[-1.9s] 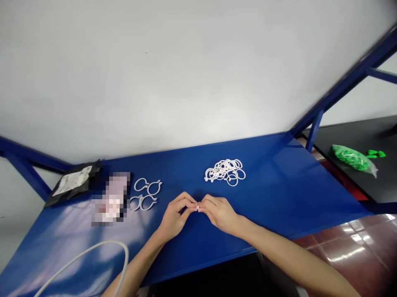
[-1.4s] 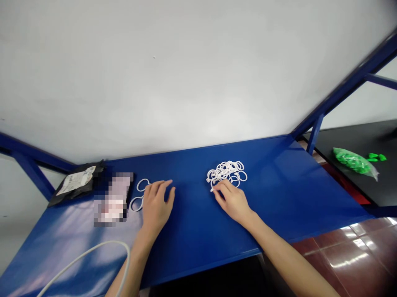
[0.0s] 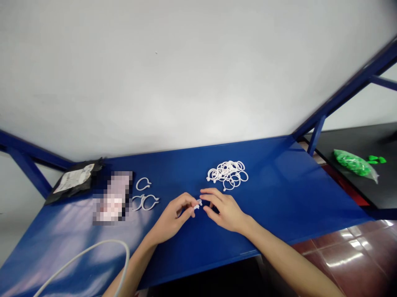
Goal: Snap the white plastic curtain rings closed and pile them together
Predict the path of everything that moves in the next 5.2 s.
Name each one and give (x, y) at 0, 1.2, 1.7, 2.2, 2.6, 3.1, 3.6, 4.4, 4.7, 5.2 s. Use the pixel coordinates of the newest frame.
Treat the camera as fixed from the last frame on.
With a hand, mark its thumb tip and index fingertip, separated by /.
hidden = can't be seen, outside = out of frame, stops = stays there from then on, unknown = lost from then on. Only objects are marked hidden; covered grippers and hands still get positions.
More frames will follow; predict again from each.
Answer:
white plastic curtain ring: (195, 205) (201, 210) (200, 209) (202, 213) (215, 191) (221, 187) stops
white plastic curtain ring: (149, 202) (149, 202) (149, 202) (149, 202) (149, 202) (173, 196) (176, 192) (203, 208) (201, 206) (201, 211)
left hand: (195, 207)/(197, 207) (199, 205)/(201, 210) (198, 205)/(200, 208) (197, 210)/(202, 217) (177, 190)/(172, 182) (181, 194)/(180, 187) (181, 198)/(184, 194) (200, 205)/(200, 204) (198, 204)/(199, 200) (194, 207)/(199, 214)
right hand: (206, 207)/(200, 200) (203, 207)/(200, 210) (203, 206)/(201, 210) (204, 212)/(202, 217) (212, 196)/(213, 197) (221, 191)/(221, 192) (210, 200)/(208, 201) (203, 204)/(201, 203) (204, 206)/(201, 205) (204, 210)/(201, 212)

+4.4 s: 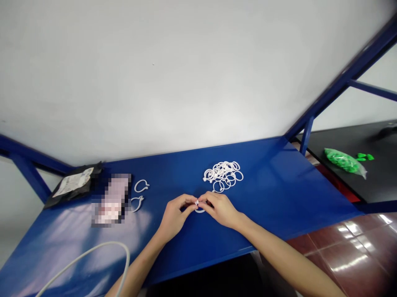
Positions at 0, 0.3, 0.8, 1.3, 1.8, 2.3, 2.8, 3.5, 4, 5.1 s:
white plastic curtain ring: (199, 206) (198, 205) (197, 209) (201, 200) (237, 176) (234, 178) hidden hidden hidden hidden
white plastic curtain ring: (141, 186) (141, 186) (141, 186) (141, 186) (146, 186) (173, 186) (193, 201) (196, 206) (224, 185) hidden
white plastic curtain ring: (135, 204) (135, 204) (135, 204) (135, 204) (135, 204) (135, 204) (135, 204) (135, 204) hidden (188, 197)
left hand: (197, 204)/(197, 203) (195, 203)/(196, 200) (191, 206)/(196, 213) (195, 203)/(197, 199) (152, 189)/(151, 184) (175, 192)/(178, 186) (194, 205)/(193, 204) (194, 204)/(197, 210) (157, 187)/(152, 183) (187, 203)/(187, 206)
right hand: (199, 203)/(198, 202) (200, 204)/(197, 205) (200, 208)/(198, 212) (202, 202)/(202, 201) (238, 173)/(238, 175) (233, 175)/(232, 176) (202, 203)/(199, 199) (199, 207)/(199, 209) (221, 184)/(221, 185) (205, 200)/(200, 192)

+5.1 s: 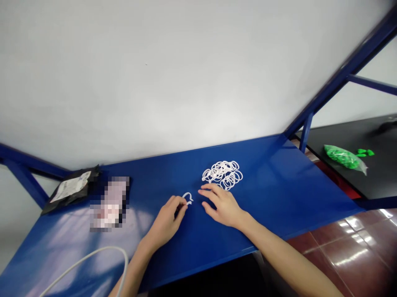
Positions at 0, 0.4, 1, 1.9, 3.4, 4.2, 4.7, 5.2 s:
white plastic curtain ring: (187, 199) (196, 207) (195, 213) (220, 188) hidden hidden hidden hidden
pile of white curtain rings: (223, 174) (223, 174) (223, 174) (223, 174) (222, 183) (220, 181) stops
left hand: (186, 205)/(187, 207) (194, 208)/(196, 211) (189, 211)/(195, 219) (191, 204)/(194, 203) (214, 212)/(208, 189) (221, 197)/(221, 175) (220, 183)/(214, 169) (215, 171)/(217, 168)
right hand: (204, 202)/(199, 193) (199, 207)/(198, 207) (199, 212)/(197, 214) (219, 187)/(218, 188) (219, 199)/(218, 175) (220, 182)/(219, 164) (223, 184)/(223, 168) (223, 181)/(227, 164)

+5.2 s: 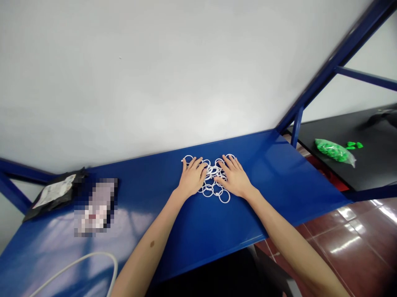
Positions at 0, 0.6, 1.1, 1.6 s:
left hand: (206, 170)/(208, 166) (206, 171)/(205, 163) (181, 177)/(180, 169) (176, 180)/(177, 174)
right hand: (214, 179)/(218, 162) (214, 178)/(217, 161) (228, 163)/(227, 156) (220, 175)/(219, 171)

